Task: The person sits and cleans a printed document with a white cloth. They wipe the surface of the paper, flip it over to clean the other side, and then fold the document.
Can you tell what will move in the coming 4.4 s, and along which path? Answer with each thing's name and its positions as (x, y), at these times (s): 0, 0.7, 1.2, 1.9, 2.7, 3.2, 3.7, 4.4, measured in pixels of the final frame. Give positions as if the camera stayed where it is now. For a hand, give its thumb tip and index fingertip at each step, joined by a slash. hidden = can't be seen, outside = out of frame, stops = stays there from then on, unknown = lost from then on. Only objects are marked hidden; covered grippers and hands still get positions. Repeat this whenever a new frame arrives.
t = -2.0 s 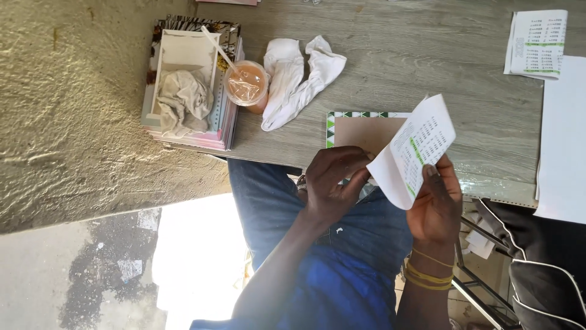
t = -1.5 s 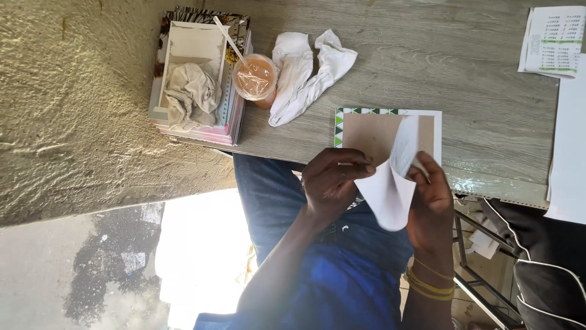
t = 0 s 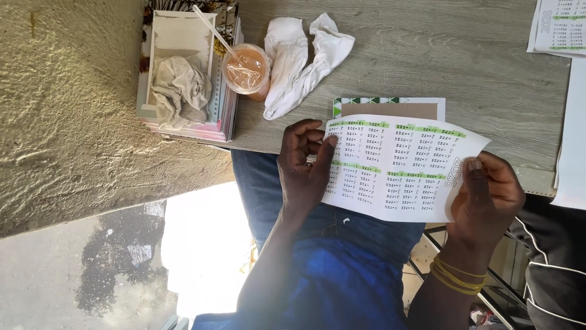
white calendar sheet with green stripes: (396, 170) (395, 155) (389, 130) stops
left hand: (332, 139)/(319, 126) (339, 137)/(337, 135) (339, 119)/(341, 111) (341, 118)/(342, 107) (336, 123)/(339, 103) stops
right hand: (472, 162)/(476, 156) (458, 143)/(472, 145) (443, 122)/(440, 109) stops

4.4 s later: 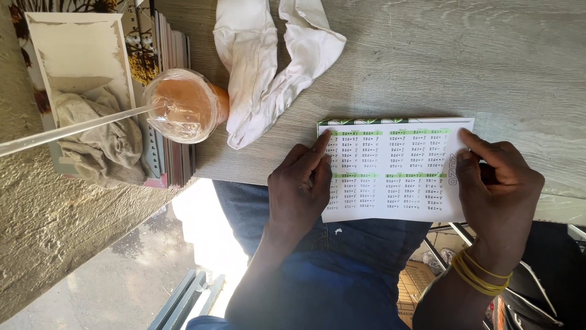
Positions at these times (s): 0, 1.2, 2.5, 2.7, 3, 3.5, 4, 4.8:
white calendar sheet with green stripes: (394, 171) (393, 172) (392, 173) (392, 173) (395, 174) (408, 192) (386, 196) (382, 238)
long white cloth: (266, 78) (266, 78) (266, 78) (266, 78) (266, 78) (266, 78) (266, 78) (262, 144)
left hand: (323, 159)/(328, 133) (322, 160)/(328, 133) (322, 159)/(327, 133) (322, 159)/(328, 133) (325, 159)/(328, 134) (331, 163)/(328, 138) (328, 163)/(325, 135) (345, 189)/(347, 188)
right hand: (466, 154)/(466, 131) (456, 149)/(465, 132) (457, 149)/(465, 134) (456, 148)/(465, 132) (476, 149)/(512, 116) (381, 200)/(370, 148) (532, 259)/(539, 232) (420, 302)/(394, 222)

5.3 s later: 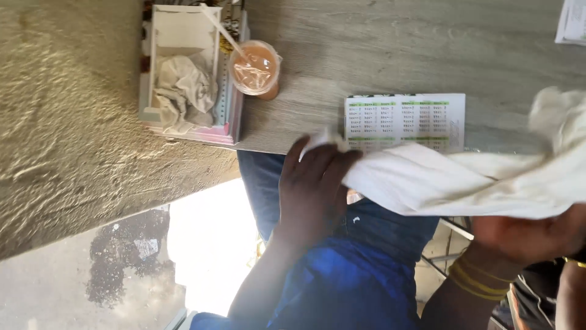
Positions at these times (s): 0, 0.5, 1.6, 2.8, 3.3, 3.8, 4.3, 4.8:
white calendar sheet with green stripes: (405, 126) (388, 109) (367, 112) (398, 110) (400, 114) (401, 110) (400, 109) (413, 119)
brown cover board with green patterned border: (389, 95) (389, 95) hidden (396, 90) (399, 92) (400, 90) (398, 90) (404, 88)
long white cloth: (458, 182) (416, 127) (399, 124) (447, 157) (458, 148) (455, 157) (446, 150) (396, 149)
left hand: (337, 178)/(360, 152) (384, 145)/(388, 133) (379, 145)/(380, 136) (438, 131)/(431, 135) (441, 134)/(433, 139) (437, 130)/(429, 137) (439, 130)/(431, 137) (376, 123)/(379, 117)
right hand: (543, 174)/(554, 160) (421, 106)/(428, 104) (390, 105)/(398, 111) (449, 167)/(458, 176) (452, 107)/(463, 118) (451, 160)/(459, 168) (453, 126)/(466, 144) (401, 171)/(410, 178)

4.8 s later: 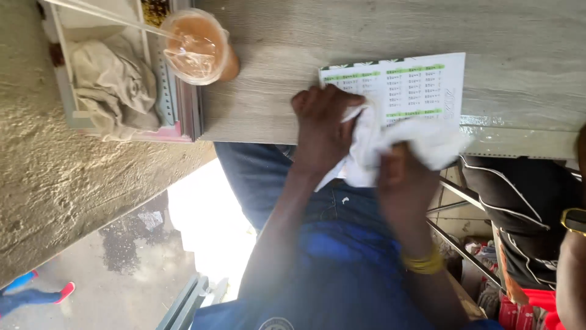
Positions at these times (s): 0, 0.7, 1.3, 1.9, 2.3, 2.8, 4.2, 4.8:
white calendar sheet with green stripes: (398, 105) (390, 107) (396, 108) (390, 94) (370, 94) (378, 103) (384, 103) (420, 91)
brown cover board with green patterned border: (389, 60) (382, 60) (388, 64) (378, 52) (365, 59) (369, 57) (375, 58) hidden
long white cloth: (380, 139) (380, 159) (404, 154) (379, 124) (359, 142) (394, 149) (398, 139) (385, 155)
left hand: (356, 109)/(359, 101) (351, 113)/(358, 103) (353, 114)/(358, 109) (344, 92)/(343, 87) (339, 95)/(342, 88) (340, 119)/(347, 117) (338, 116)/(357, 104) (375, 143)/(377, 141)
right hand: (388, 155)/(398, 164) (414, 147)/(419, 162) (452, 140)/(461, 159) (406, 98)/(417, 92) (383, 114)/(391, 122) (426, 69)/(442, 93) (425, 75)/(438, 91) (326, 83)/(341, 81)

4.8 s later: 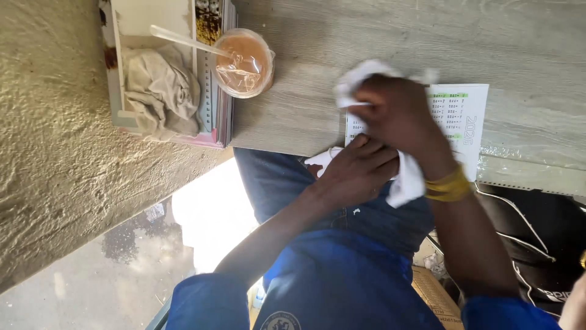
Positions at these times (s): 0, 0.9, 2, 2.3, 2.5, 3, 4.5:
white calendar sheet with green stripes: (449, 124) (394, 124) (424, 102) (409, 114) (426, 115) (426, 115) (420, 126)
long white cloth: (407, 179) (424, 172) (409, 132) (421, 175) (402, 185) (387, 211) (324, 57)
left hand: (399, 166)/(400, 164) (389, 168)/(391, 168) (394, 99)/(388, 96) (379, 171)/(396, 171) (393, 200)/(396, 200) (354, 240)/(362, 239) (366, 150)/(351, 123)
right hand: (357, 105)/(371, 104) (397, 91)/(411, 83) (431, 117)/(447, 127) (439, 97)/(455, 110) (380, 144)/(393, 137) (407, 177)/(405, 161) (406, 188)/(451, 154)

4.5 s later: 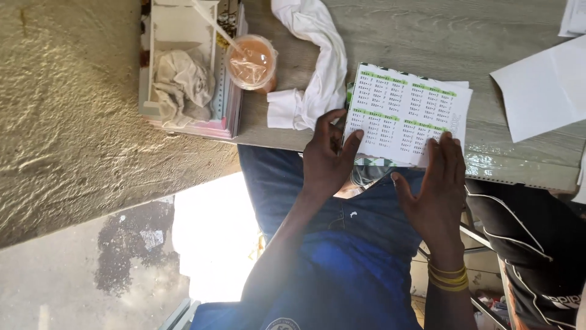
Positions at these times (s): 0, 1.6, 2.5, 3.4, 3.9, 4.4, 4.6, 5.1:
white calendar sheet with green stripes: (574, 18) outside outside (425, 157) (371, 210) (356, 200) (362, 206) (412, 197)
left hand: (359, 133)/(346, 113) (333, 123)/(342, 118) (341, 126)/(342, 117) (388, 181)/(390, 197) (371, 189)/(363, 184) (365, 181)/(365, 167) (371, 187)/(367, 179) (352, 168)/(348, 162)
right hand: (397, 173)/(435, 139) outside outside (448, 147)/(451, 136) (389, 204)/(434, 169) (366, 199)/(388, 175) (382, 198)/(392, 196) (482, 211)/(485, 208)

